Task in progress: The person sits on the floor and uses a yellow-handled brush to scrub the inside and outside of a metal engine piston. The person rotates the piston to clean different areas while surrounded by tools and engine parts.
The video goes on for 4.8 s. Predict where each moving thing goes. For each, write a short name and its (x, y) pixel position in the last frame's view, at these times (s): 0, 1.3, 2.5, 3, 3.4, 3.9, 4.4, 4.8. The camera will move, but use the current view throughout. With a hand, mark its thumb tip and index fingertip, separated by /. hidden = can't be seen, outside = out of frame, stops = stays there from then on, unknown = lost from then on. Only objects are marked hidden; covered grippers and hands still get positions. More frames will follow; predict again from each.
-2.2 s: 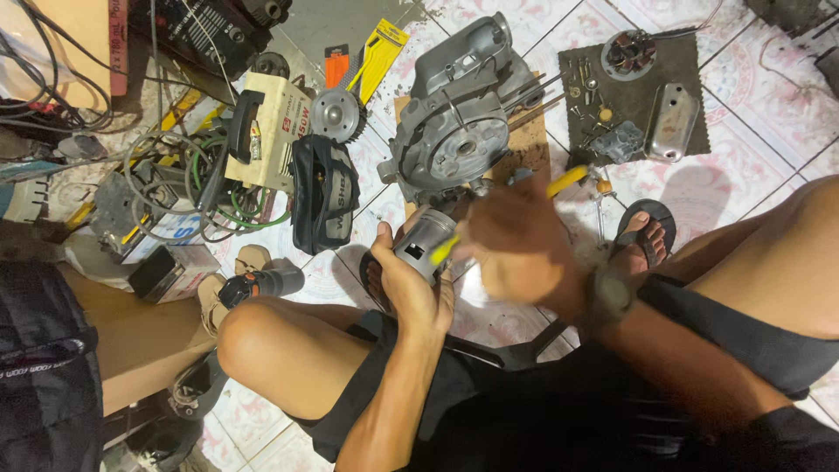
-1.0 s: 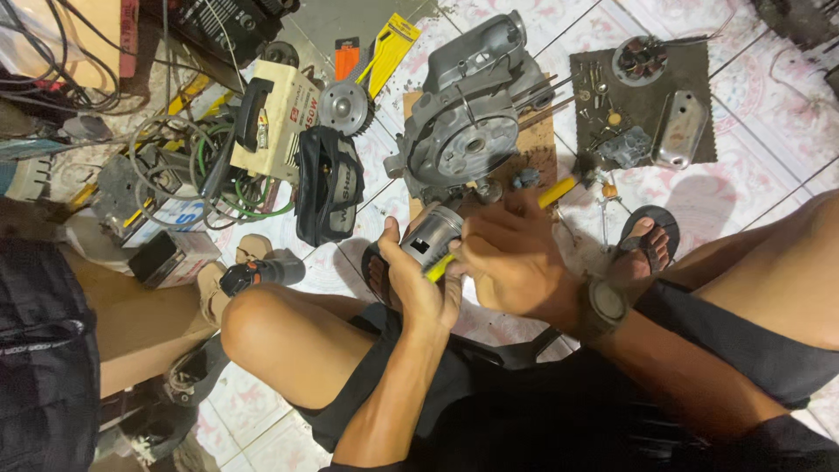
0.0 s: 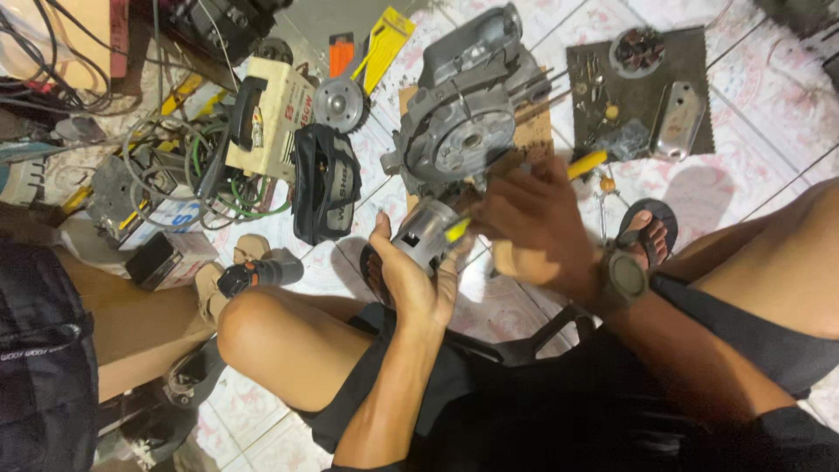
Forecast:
yellow-handled brush: (526, 195) (508, 218) (500, 250) (503, 237) (483, 266) (485, 265) (499, 249) (492, 261)
left hand: (375, 209)/(422, 212) (378, 215)/(420, 217) (369, 205)/(405, 197) (367, 210)/(402, 199) (368, 217)/(399, 206) (367, 208)/(406, 201) stops
right hand: (463, 227)/(483, 233) (460, 249)/(478, 248) (453, 243)/(456, 241) (454, 234)/(451, 234) (438, 251)/(436, 250) (444, 260)/(441, 258) (449, 248)/(451, 247) (449, 256)/(455, 263)

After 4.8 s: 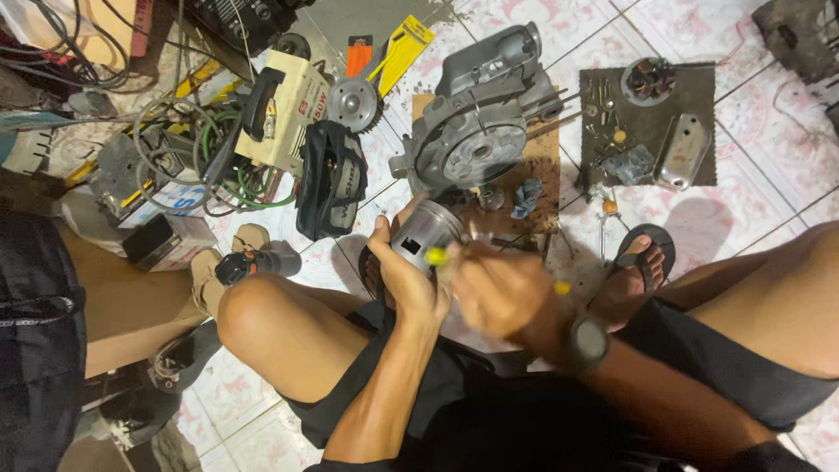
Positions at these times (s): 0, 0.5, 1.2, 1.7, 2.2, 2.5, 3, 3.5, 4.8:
yellow-handled brush: (498, 271) (491, 278) (517, 250) (503, 264) (493, 279) (498, 274) (496, 276) (503, 269) (514, 273)
right hand: (456, 263)/(461, 271) (450, 270)/(453, 274) (466, 247)/(466, 247) (458, 266)/(460, 267) (459, 275)/(463, 273) (451, 268)/(457, 266) (454, 262)/(455, 267) (458, 262)/(460, 261) (460, 274)/(466, 273)

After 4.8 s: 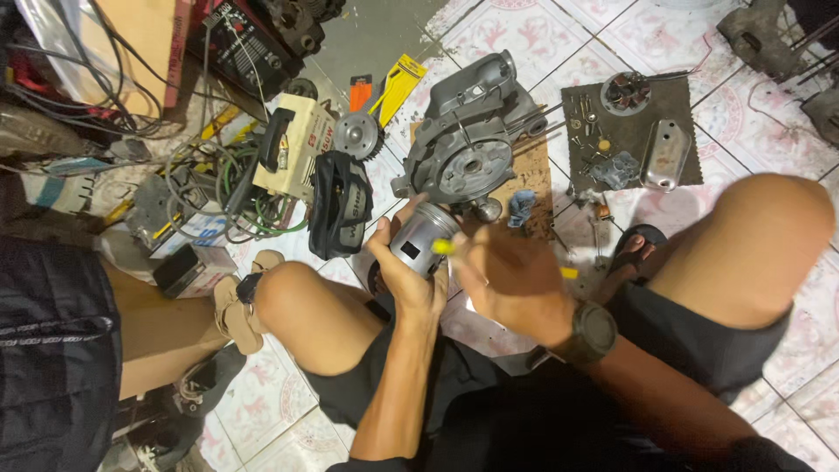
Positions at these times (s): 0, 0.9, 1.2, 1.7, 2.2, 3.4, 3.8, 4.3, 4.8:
metal engine piston: (425, 237) (422, 239) (421, 234) (412, 232) (408, 249) (419, 253) (417, 246) (413, 252) (421, 248)
yellow-handled brush: (505, 260) (486, 282) (486, 280) (476, 278) (486, 296) (506, 281) (482, 308) (482, 306) (498, 292)
left hand: (382, 219)/(423, 196) (375, 231)/(417, 195) (377, 223)/(424, 189) (370, 220)/(404, 192) (366, 241)/(401, 220) (370, 232)/(421, 213) (370, 231)/(421, 203) (365, 234)/(418, 207) (369, 231)/(413, 206)
right hand: (454, 263)/(460, 262) (443, 275)/(453, 270) (451, 273)/(467, 281) (442, 277)/(461, 288) (447, 283)/(457, 306) (451, 273)/(462, 292) (443, 290)/(456, 306) (444, 282)/(453, 302) (452, 278)/(464, 295)

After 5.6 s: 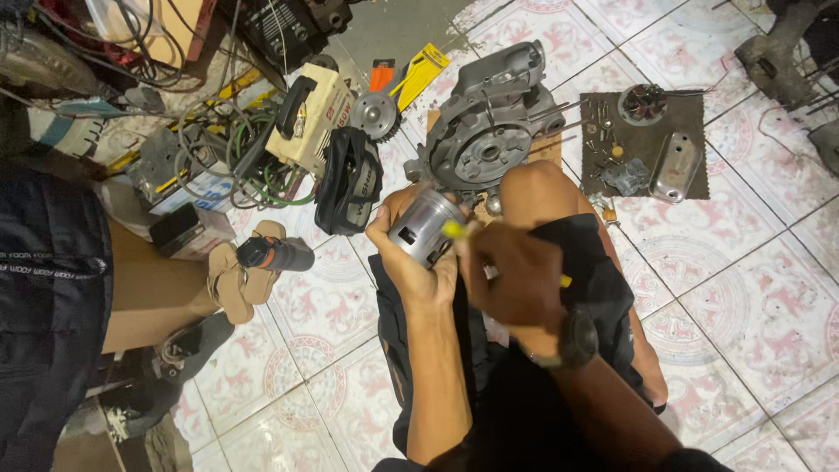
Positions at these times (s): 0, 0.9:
right hand: (459, 242)/(468, 256) (473, 238)/(488, 258)

